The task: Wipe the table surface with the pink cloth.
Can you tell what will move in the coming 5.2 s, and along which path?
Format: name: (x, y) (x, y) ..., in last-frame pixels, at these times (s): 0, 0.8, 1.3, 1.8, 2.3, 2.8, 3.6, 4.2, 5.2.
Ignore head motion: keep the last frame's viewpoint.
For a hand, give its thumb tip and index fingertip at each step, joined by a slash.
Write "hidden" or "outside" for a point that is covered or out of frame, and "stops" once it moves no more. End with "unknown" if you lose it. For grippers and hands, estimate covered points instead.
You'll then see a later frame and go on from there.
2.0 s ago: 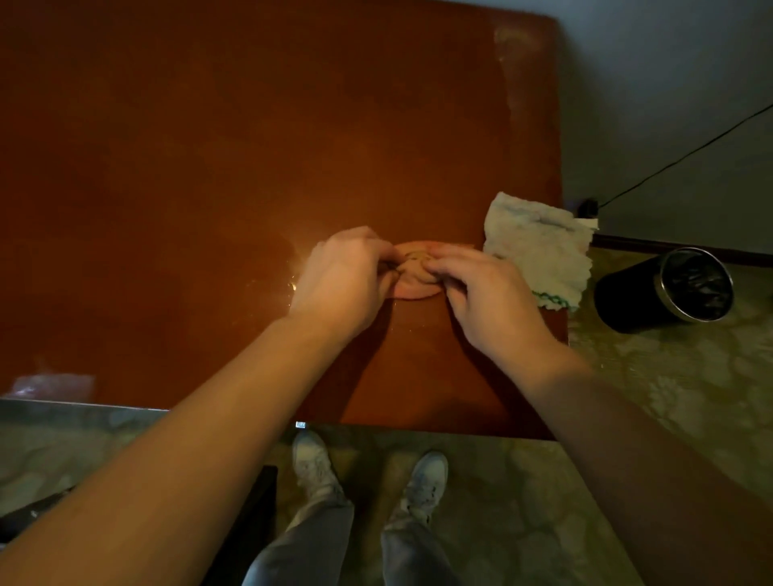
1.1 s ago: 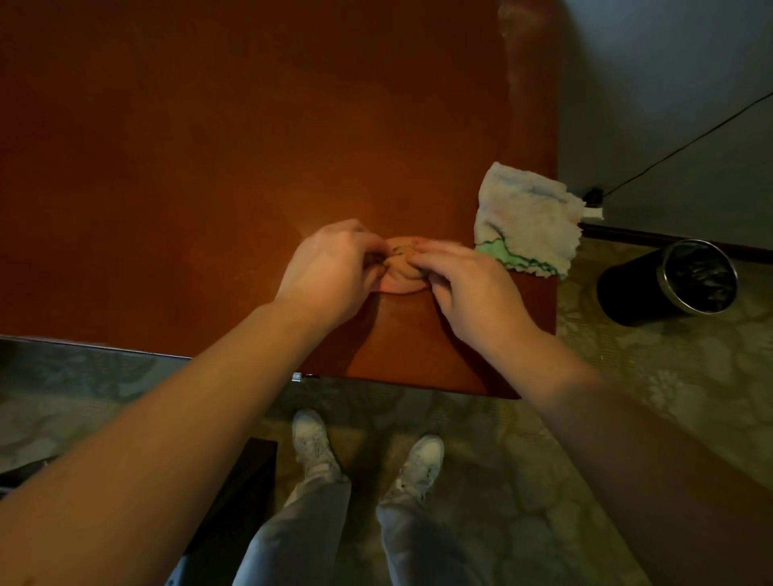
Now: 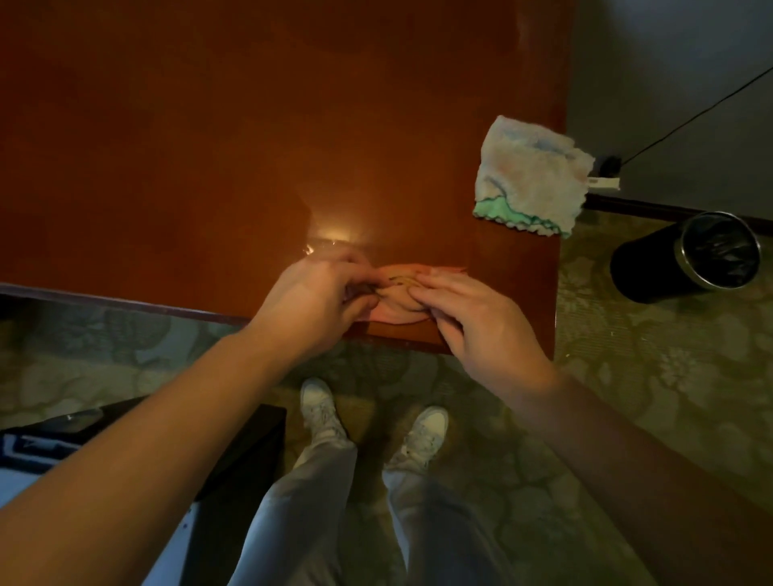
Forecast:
pink cloth: (400, 294) (398, 318) (430, 320) (444, 314) (455, 320) (491, 331) (514, 314) (522, 259) (527, 255)
green and grey-white cloth: (531, 176) (531, 176) (531, 176) (531, 176) (531, 176) (531, 176) (531, 176) (531, 176) (551, 156)
left hand: (377, 297)/(390, 275) (374, 341)/(375, 311) (432, 350)/(422, 328) (422, 291)/(448, 280) (449, 303)/(475, 300) (474, 319)/(493, 296) (488, 327)/(513, 300) (499, 268)/(516, 245) (505, 272)/(533, 246)
right hand: (439, 316)/(415, 290) (436, 325)/(405, 309) (458, 314)/(429, 310) (432, 376)/(416, 354) (416, 369)/(415, 344) (486, 372)/(493, 366) (535, 333)/(531, 306) (540, 262)/(528, 248) (572, 141)/(566, 130)

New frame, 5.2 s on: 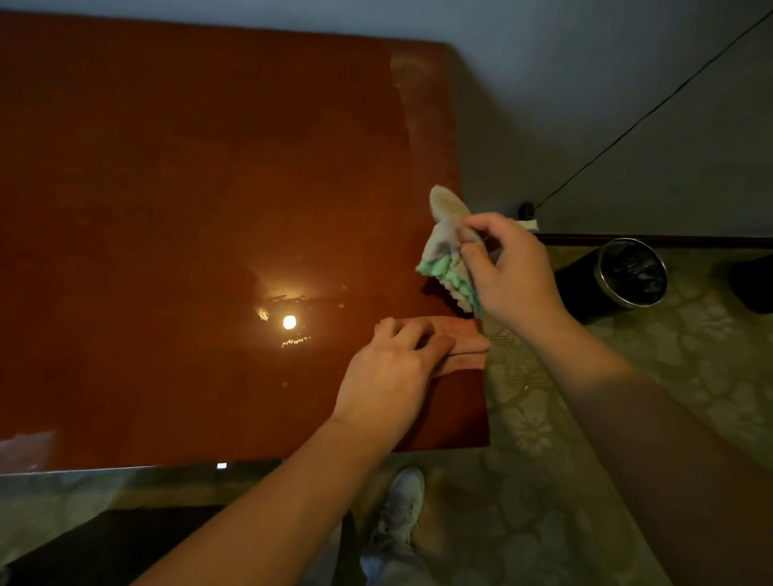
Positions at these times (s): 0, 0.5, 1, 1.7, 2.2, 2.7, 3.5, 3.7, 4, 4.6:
pink cloth: (447, 343) (454, 319) (447, 297) (431, 274) (418, 269) (404, 251) (386, 222) (413, 211) (414, 223) (421, 163)
green and grey-white cloth: (451, 248) (498, 207) (501, 303) (410, 373) (424, 387) stops
left hand: (430, 362)/(450, 333) (440, 329)/(463, 306) (439, 308)/(460, 291) (411, 267)/(423, 250) (391, 276)/(399, 258) (374, 251)/(377, 251) (358, 223)/(359, 223) (388, 208)/(386, 211) (389, 234)/(388, 230) (395, 165)/(397, 160)
right hand: (464, 237)/(458, 226) (510, 206)/(501, 193) (516, 285)/(495, 291) (412, 385)/(401, 365) (465, 276)/(454, 255) (443, 264)/(435, 241) (421, 235)/(415, 220) (450, 222)/(441, 209) (450, 231)/(442, 219) (454, 176)/(448, 157)

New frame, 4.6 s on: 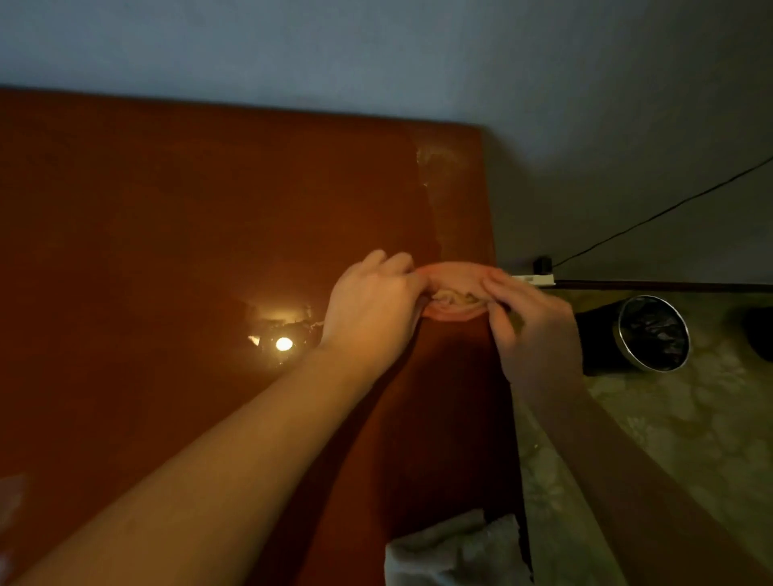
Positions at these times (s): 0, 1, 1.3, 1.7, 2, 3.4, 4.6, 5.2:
pink cloth: (455, 291) (438, 195) (434, 180) (432, 165) (432, 154) (389, 147) (323, 215) (435, 360)
left hand: (426, 298)/(429, 290) (417, 199)/(418, 197) (413, 185)/(415, 185) (410, 168)/(420, 164) (410, 152)/(420, 150) (396, 123)/(418, 107) (305, 233)/(320, 217) (405, 379)/(418, 356)
right hand: (495, 305)/(487, 280) (474, 220)/(468, 198) (473, 211)/(465, 192) (472, 195)/(463, 176) (473, 175)/(467, 156) (400, 171)/(409, 155) (372, 232)/(341, 212) (469, 359)/(437, 347)

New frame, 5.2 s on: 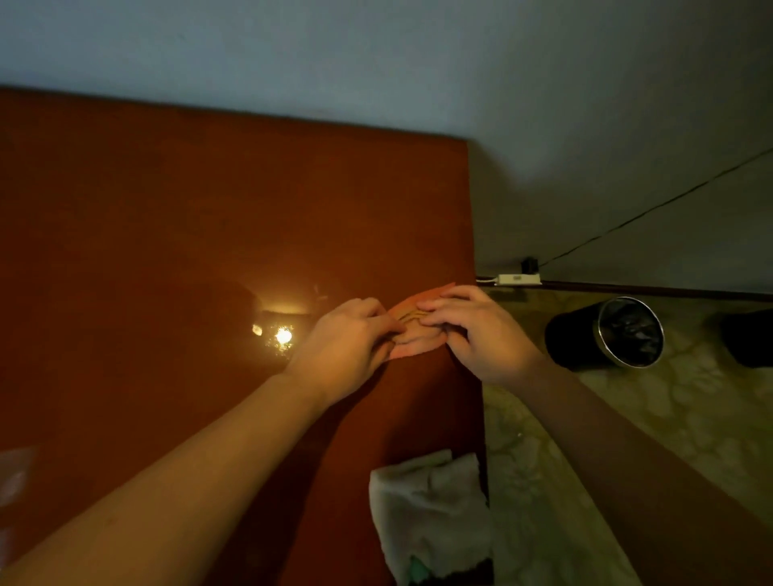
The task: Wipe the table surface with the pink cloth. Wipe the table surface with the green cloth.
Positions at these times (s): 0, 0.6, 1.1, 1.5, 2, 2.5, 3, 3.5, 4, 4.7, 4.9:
pink cloth: (414, 324) (439, 395) (440, 416) (430, 429) (430, 429) (430, 429) (430, 429) (430, 429) hidden hidden hidden
green and grey-white cloth: (430, 517) (430, 517) (430, 517) (426, 511) (424, 503) (369, 520) (131, 479) outside outside outside outside
left hand: (392, 343)/(403, 326) (408, 396)/(423, 378) (401, 439)/(419, 408) (417, 554)/(415, 530) (400, 539)/(412, 519) (325, 570)/(334, 549) (22, 557)/(40, 520) outside outside outside outside
right hand: (446, 331)/(420, 320) (461, 400)/(439, 382) (453, 452)/(431, 420) (442, 540)/(431, 501) (448, 528)/(438, 507) (390, 570)/(389, 533) (140, 528)/(135, 497) outside outside outside outside

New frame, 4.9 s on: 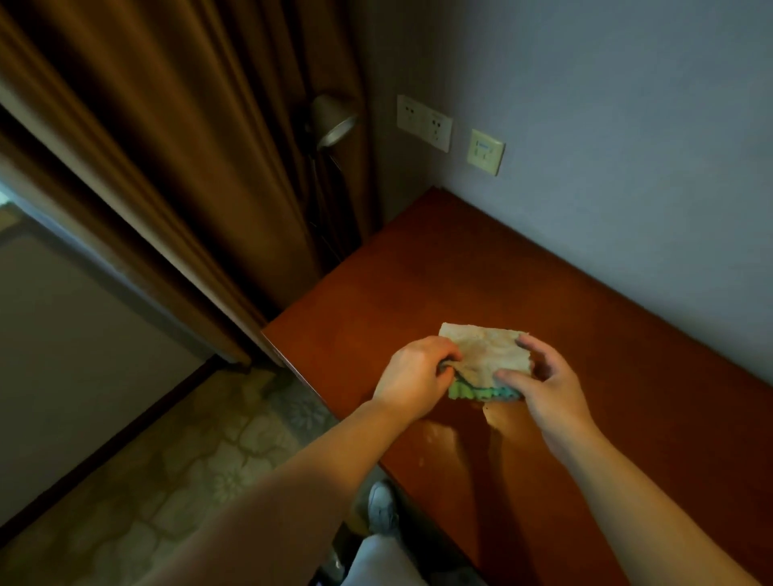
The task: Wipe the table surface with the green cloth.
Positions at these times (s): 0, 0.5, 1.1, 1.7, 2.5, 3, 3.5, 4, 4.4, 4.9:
green and grey-white cloth: (483, 360) (446, 316) (413, 245) (439, 211) (441, 206) (443, 207) (437, 209) (432, 211) (434, 211) (432, 218)
left hand: (452, 365)/(460, 354) (418, 318)/(425, 309) (392, 244)/(401, 237) (423, 206)/(430, 205) (430, 205)/(447, 191) (430, 208)/(450, 189) (425, 206)/(439, 197) (420, 213)/(433, 199) (432, 207)/(446, 191) (422, 228)/(435, 207)
right hand: (494, 374)/(516, 336) (459, 328)/(477, 297) (418, 255)/(438, 241) (448, 224)/(455, 218) (444, 210)/(450, 201) (448, 215)/(459, 194) (440, 221)/(452, 196) (435, 219)/(448, 200) (434, 214)/(448, 195) (427, 224)/(441, 208)

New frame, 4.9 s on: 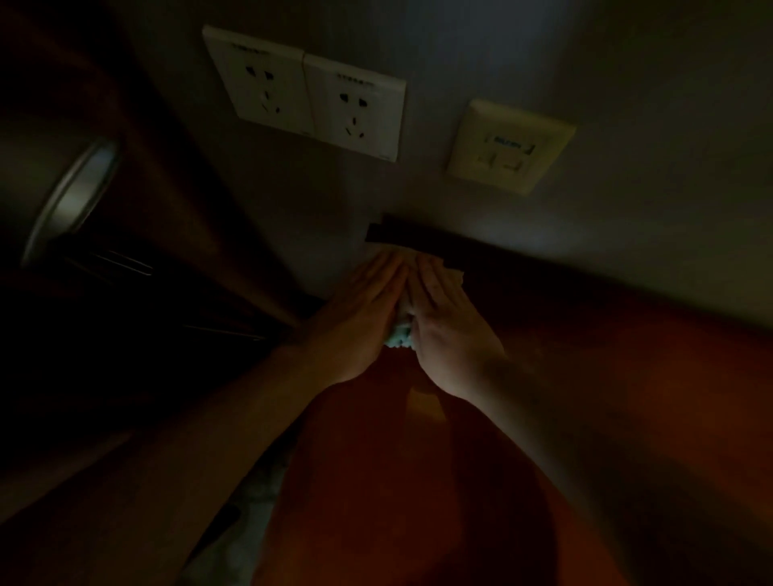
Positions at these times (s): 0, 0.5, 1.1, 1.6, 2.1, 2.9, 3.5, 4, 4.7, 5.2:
green and grey-white cloth: (406, 298) (401, 305) (402, 291) (392, 349) (404, 351) (400, 351) (385, 354) (374, 386) (375, 393) (376, 399)
left hand: (394, 323)/(400, 269) (390, 312)/(395, 262) (387, 314)/(386, 259) (372, 367)/(378, 314) (388, 366)/(396, 312) (376, 362)/(385, 314) (373, 372)/(368, 317) (362, 404)/(356, 347) (361, 406)/(360, 355) (364, 422)/(363, 365)
right hand: (409, 324)/(414, 271) (410, 324)/(410, 266) (402, 321)/(409, 262) (392, 375)/(396, 317) (409, 384)/(412, 319) (409, 364)/(400, 315) (388, 384)/(385, 325) (374, 423)/(371, 363) (382, 417)/(370, 361) (380, 432)/(374, 376)

